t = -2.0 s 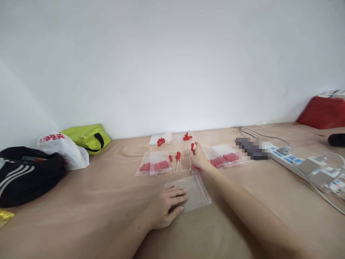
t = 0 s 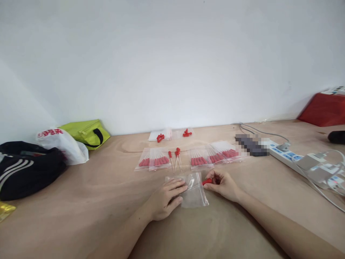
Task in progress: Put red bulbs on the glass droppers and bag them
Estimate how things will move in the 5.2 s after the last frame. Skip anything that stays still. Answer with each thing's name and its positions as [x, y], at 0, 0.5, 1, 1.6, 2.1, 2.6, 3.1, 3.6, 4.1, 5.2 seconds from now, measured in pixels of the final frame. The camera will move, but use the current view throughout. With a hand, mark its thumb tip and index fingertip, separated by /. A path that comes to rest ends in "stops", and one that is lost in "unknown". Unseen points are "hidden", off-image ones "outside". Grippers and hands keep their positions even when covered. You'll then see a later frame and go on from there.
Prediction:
glass dropper with red bulb: [201, 184] [198, 188] [198, 187] [196, 188] [194, 192] stops
glass dropper with red bulb: [178, 157] [178, 157] [178, 157] [178, 157] [178, 157] [178, 156] [179, 157] [225, 169] [216, 174] [195, 184]
left hand: [181, 199]/[189, 189] [183, 198]/[188, 185] [180, 197]/[186, 186] [178, 198]/[184, 191] [178, 198]/[183, 194] [179, 199]/[184, 194] [180, 199]/[185, 193] [180, 198]/[185, 188] [179, 199]/[184, 187] [179, 198]/[183, 184]
right hand: [204, 185]/[209, 182] [200, 189]/[207, 189] [203, 193]/[209, 187] [206, 189]/[206, 186] [200, 165]/[202, 167] [176, 153]/[178, 151] [181, 151]/[183, 149] [230, 158]/[229, 156] [223, 165]/[223, 164] [205, 183]/[202, 189]

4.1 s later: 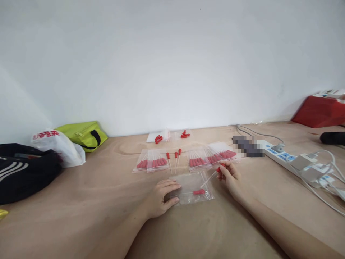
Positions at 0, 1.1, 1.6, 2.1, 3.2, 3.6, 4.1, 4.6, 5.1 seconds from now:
glass dropper with red bulb: [213, 175] [193, 185] [191, 188] stops
glass dropper with red bulb: [178, 158] [178, 158] [178, 158] [180, 155] [205, 176] [194, 184] [189, 182] stops
glass dropper with red bulb: [176, 161] [176, 161] [176, 161] [176, 161] [176, 161] [176, 161] [176, 161] [186, 152] [219, 166]
right hand: [220, 166]/[220, 165] [203, 184]/[199, 191] [186, 157]/[186, 154] [180, 152]/[179, 152] [210, 171]/[212, 172] [201, 182]/[203, 192] [188, 161]/[187, 159] [186, 149]/[186, 143] [219, 161]/[225, 156]

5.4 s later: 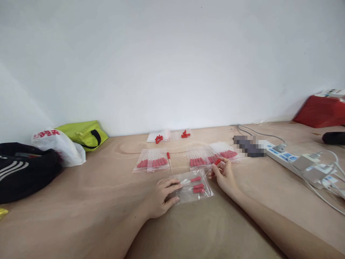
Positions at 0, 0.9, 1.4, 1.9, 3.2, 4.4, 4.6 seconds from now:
clear zip bag: [190, 186] [191, 186] [190, 188] [187, 190] [191, 186] [190, 186] [192, 193]
glass dropper with red bulb: [192, 192] [192, 192] [192, 192] [192, 192] [192, 192] [192, 192] [192, 200]
glass dropper with red bulb: [192, 188] [192, 188] [192, 188] [192, 188] [192, 188] [192, 188] [192, 196]
glass dropper with red bulb: [211, 170] [192, 183] hidden hidden [189, 183] [189, 183] [191, 188]
glass dropper with red bulb: [170, 161] [170, 161] [170, 161] [174, 157] [215, 172] [190, 185] [192, 191]
right hand: [212, 164]/[218, 160] [202, 181]/[200, 184] [181, 162]/[180, 159] [173, 157]/[172, 150] [215, 169]/[222, 163] [204, 175]/[204, 177] [200, 177]/[204, 178]

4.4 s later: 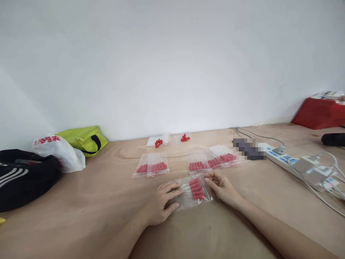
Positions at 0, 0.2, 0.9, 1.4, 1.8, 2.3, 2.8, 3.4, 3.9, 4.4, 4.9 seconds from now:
clear zip bag: [190, 191] [193, 198] [192, 164] [181, 164] [180, 164] [178, 163] [182, 165] [184, 168] stops
glass dropper with red bulb: [191, 198] [193, 205] hidden hidden hidden hidden hidden hidden hidden hidden hidden
glass dropper with red bulb: [191, 194] [193, 201] hidden hidden hidden hidden hidden hidden hidden hidden hidden
left hand: [176, 205]/[185, 193] [175, 207]/[187, 197] [169, 177]/[169, 168] [174, 178]/[176, 170] [178, 174]/[179, 167] [177, 174]/[178, 165] [174, 175]/[176, 175] [174, 177]/[177, 178] stops
right hand: [204, 180]/[204, 181] [201, 181]/[204, 182] [201, 156]/[204, 162] [189, 165]/[189, 165] [191, 171]/[187, 164] [189, 170]/[186, 170] [194, 171]/[195, 175] [194, 174]/[196, 178] [187, 176]/[187, 177] [180, 177]/[182, 180] [196, 174]/[196, 177]

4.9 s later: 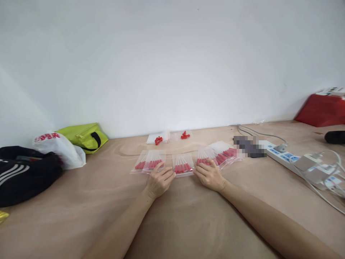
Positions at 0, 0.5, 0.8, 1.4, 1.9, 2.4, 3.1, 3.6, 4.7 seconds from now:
clear zip bag: [183, 165] [181, 163] [181, 157] [183, 152] [183, 152] [183, 152] [183, 152] [183, 152] [172, 155]
zip bag of red-bulb droppers: [155, 161] [155, 161] [156, 161] [167, 164] [184, 159] [185, 160] [184, 159] [185, 160] [171, 157]
zip bag of red-bulb droppers: [142, 163] [142, 163] [142, 163] [142, 163] [142, 163] [142, 163] [142, 163] [142, 163] [144, 180]
left hand: [173, 175]/[177, 176] [173, 174]/[174, 166] [153, 172]/[157, 167] [165, 170]/[169, 171] [179, 167]/[184, 165] [177, 171]/[179, 172] [176, 170]/[179, 171] [175, 170]/[179, 173] [153, 195]/[151, 180]
right hand: [196, 171]/[196, 174] [185, 169]/[185, 171] [184, 163]/[185, 165] [176, 171]/[171, 164] [195, 167]/[189, 166] [197, 167]/[195, 169] [180, 169]/[182, 172] [197, 166]/[196, 169] [173, 165]/[169, 156]

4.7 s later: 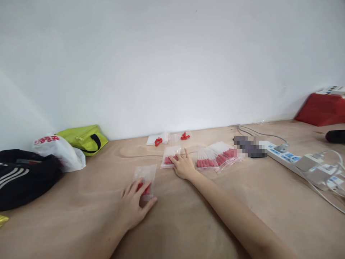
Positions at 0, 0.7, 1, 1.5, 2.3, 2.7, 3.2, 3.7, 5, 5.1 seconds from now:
clear zip bag: [171, 156] [165, 156] [163, 157] [157, 159] stops
zip bag of red-bulb droppers: [171, 158] [165, 157] [163, 158] [156, 161] stops
zip bag of red-bulb droppers: [144, 183] [188, 169] [187, 170] [182, 165] [182, 165] [183, 165] [182, 165] [181, 164] [180, 164] [174, 158]
left hand: [153, 198]/[151, 182] [199, 185]/[194, 167] [179, 166]/[180, 163] [177, 176]/[180, 172] [174, 174]/[177, 174] [173, 173]/[177, 174] [175, 174]/[178, 175] [175, 174]/[179, 173] [169, 168]/[171, 170] [163, 166]/[164, 167]
right hand: [173, 167]/[169, 157] [198, 175]/[196, 169] [193, 182]/[189, 174] [190, 169]/[189, 170] [193, 169]/[195, 172] [196, 169]/[196, 172] [195, 170]/[193, 172] [184, 172]/[182, 173] [197, 172]/[199, 166] [199, 171]/[199, 166]

